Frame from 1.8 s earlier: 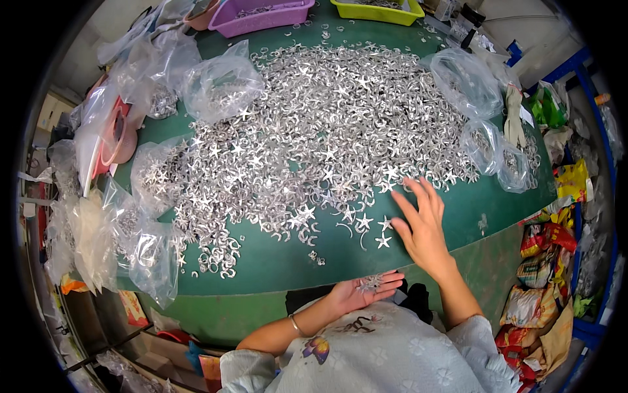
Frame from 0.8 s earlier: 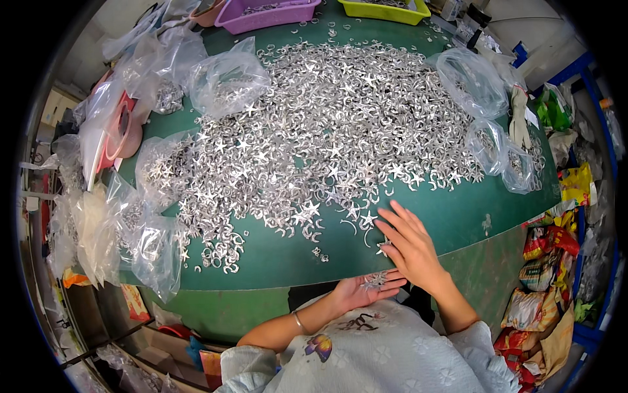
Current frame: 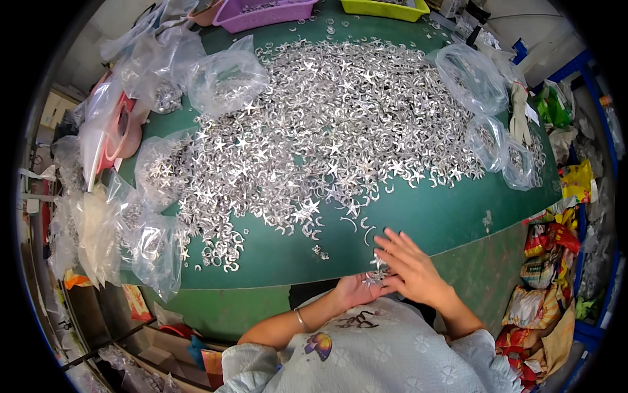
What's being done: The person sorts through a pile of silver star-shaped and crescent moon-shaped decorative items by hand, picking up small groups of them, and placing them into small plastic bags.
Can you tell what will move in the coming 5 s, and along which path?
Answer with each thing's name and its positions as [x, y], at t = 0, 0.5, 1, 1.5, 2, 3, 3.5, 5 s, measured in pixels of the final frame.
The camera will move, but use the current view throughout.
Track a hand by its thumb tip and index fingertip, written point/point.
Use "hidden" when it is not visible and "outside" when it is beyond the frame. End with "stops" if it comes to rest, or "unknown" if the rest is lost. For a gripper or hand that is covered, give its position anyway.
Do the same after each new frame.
left hand: [365, 252]/[390, 256] [377, 267]/[384, 274] [387, 272]/[398, 274] [386, 274]/[397, 271] [380, 265]/[397, 271] [382, 269]/[395, 267] [382, 270]/[394, 268] [372, 260]/[395, 267]
right hand: [383, 281]/[379, 253] [362, 246]/[353, 228] [411, 208]/[411, 196] [392, 225]/[398, 204] [409, 228]/[415, 217] [374, 209]/[379, 191] [370, 207]/[371, 192] [380, 240]/[381, 232]

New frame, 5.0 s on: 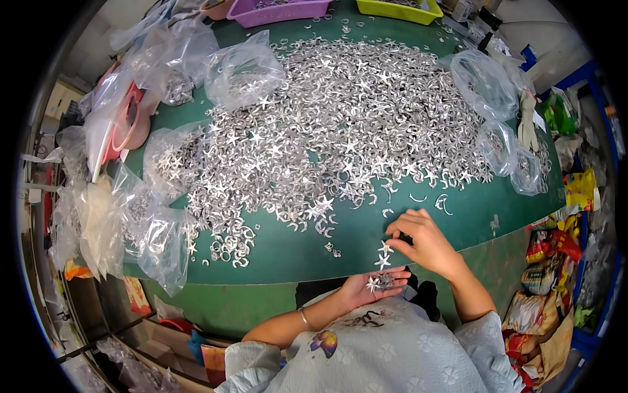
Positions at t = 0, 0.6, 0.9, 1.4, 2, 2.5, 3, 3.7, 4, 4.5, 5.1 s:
handful of silver stars: [380, 282] [379, 285] [376, 285] [321, 283] [310, 272] [306, 262] [304, 264] [305, 264] [299, 263] [302, 261] [301, 244]
left hand: [381, 259]/[402, 267] [382, 265]/[395, 271] [384, 268]/[394, 275] [311, 263]/[331, 255] [305, 251]/[310, 238] [296, 240]/[309, 229] [289, 249]/[305, 239] [289, 244]/[304, 234] [284, 247]/[298, 233] [286, 244]/[298, 229] [285, 225]/[296, 210]
right hand: [391, 239]/[393, 231] [382, 277]/[377, 266] [333, 208]/[329, 195] [329, 250]/[327, 239] [326, 220]/[328, 221] [317, 246]/[313, 242] [312, 215]/[318, 211] [305, 218]/[300, 203] [307, 218]/[301, 207] [304, 219]/[302, 213] [301, 182]/[300, 177]

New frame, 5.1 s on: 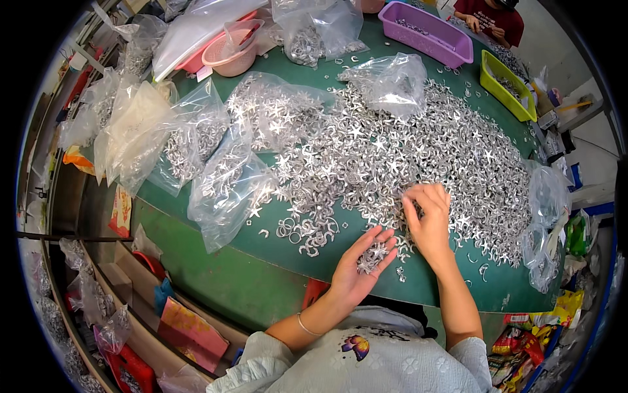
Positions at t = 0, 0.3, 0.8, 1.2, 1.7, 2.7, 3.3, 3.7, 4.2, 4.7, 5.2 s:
handful of silver stars: [372, 257] [375, 253] [376, 250] [380, 254] [385, 255] [384, 261] [389, 259] [385, 262] [382, 263] [384, 262] [386, 259]
left hand: [368, 234]/[378, 225] [366, 233]/[380, 224] [364, 228]/[384, 221] [370, 237]/[387, 229] [376, 242]/[395, 230] [373, 242]/[391, 234] [379, 244]/[395, 232] [373, 242]/[390, 238] [373, 248]/[388, 238] [374, 250]/[388, 239] [374, 244]/[389, 233]
right hand: [401, 204]/[402, 200] [402, 190]/[406, 180] [404, 226]/[404, 219] [409, 207]/[411, 201] [413, 213]/[420, 193] [398, 219]/[401, 209] [420, 215]/[422, 202] [434, 211]/[438, 204] [397, 219]/[402, 211] [408, 209]/[410, 203] [411, 214]/[411, 210]

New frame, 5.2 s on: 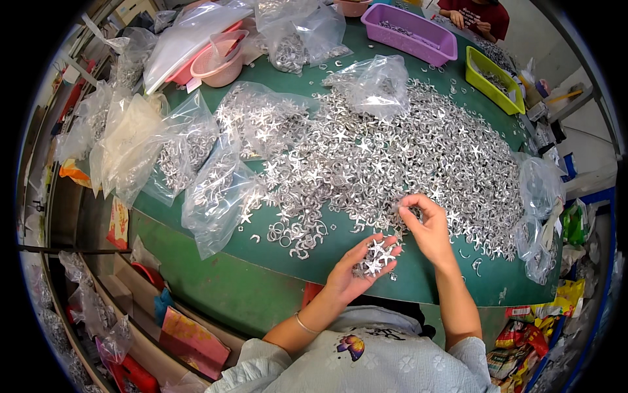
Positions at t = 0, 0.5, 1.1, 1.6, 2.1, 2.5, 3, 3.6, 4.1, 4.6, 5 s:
handful of silver stars: [376, 258] [375, 258] [375, 255] [373, 255] [371, 257] [370, 257] [371, 256] [373, 254] [372, 258] [353, 262] [318, 184]
right hand: [397, 214]/[397, 209] [392, 227]/[391, 215] [414, 214]/[418, 212] [407, 234]/[407, 229] [400, 249]/[397, 236] [398, 247]/[396, 234] [402, 229]/[400, 220] [408, 232]/[408, 221] [406, 244]/[404, 235] [419, 245]/[416, 242] [424, 238]/[421, 235]

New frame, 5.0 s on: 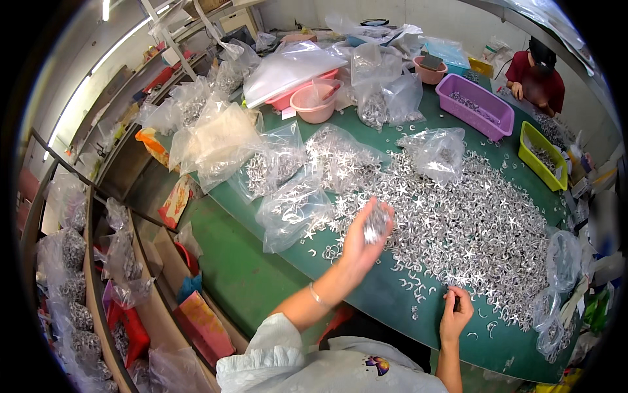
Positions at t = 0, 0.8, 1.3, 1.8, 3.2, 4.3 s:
handful of silver stars: [376, 224] [332, 162] hidden hidden hidden hidden
left hand: [368, 203]/[372, 199] [322, 155]/[321, 151] [350, 164]/[341, 145] [360, 187]/[356, 179] [380, 187]/[378, 183] [401, 303]/[427, 300]
right hand: [450, 292]/[449, 289] [446, 290]/[444, 287] [446, 290]/[444, 287] [443, 292]/[443, 288] [444, 291]/[443, 287] [434, 330]/[438, 324]

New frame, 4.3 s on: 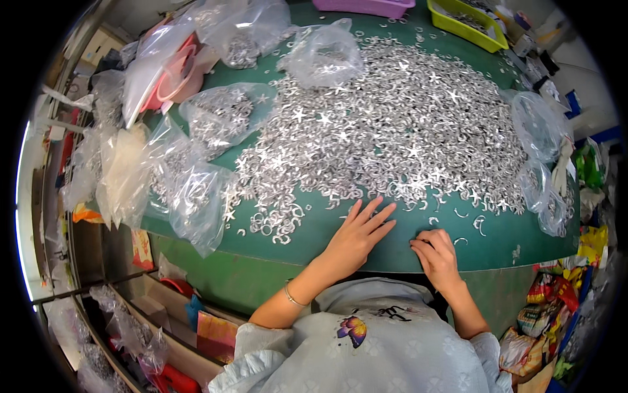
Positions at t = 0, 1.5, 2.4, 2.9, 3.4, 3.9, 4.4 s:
left hand: [362, 236]/[389, 221] [366, 248]/[374, 239] [363, 251]/[368, 240] [310, 228]/[309, 211] [321, 255]/[319, 235] [328, 251]/[325, 239] [325, 249]/[318, 232]
right hand: [414, 249]/[415, 243] [399, 247]/[394, 225] [383, 246]/[380, 224] [383, 276]/[379, 251] [343, 269]/[332, 244] [320, 221]/[317, 194] [323, 229]/[319, 203]

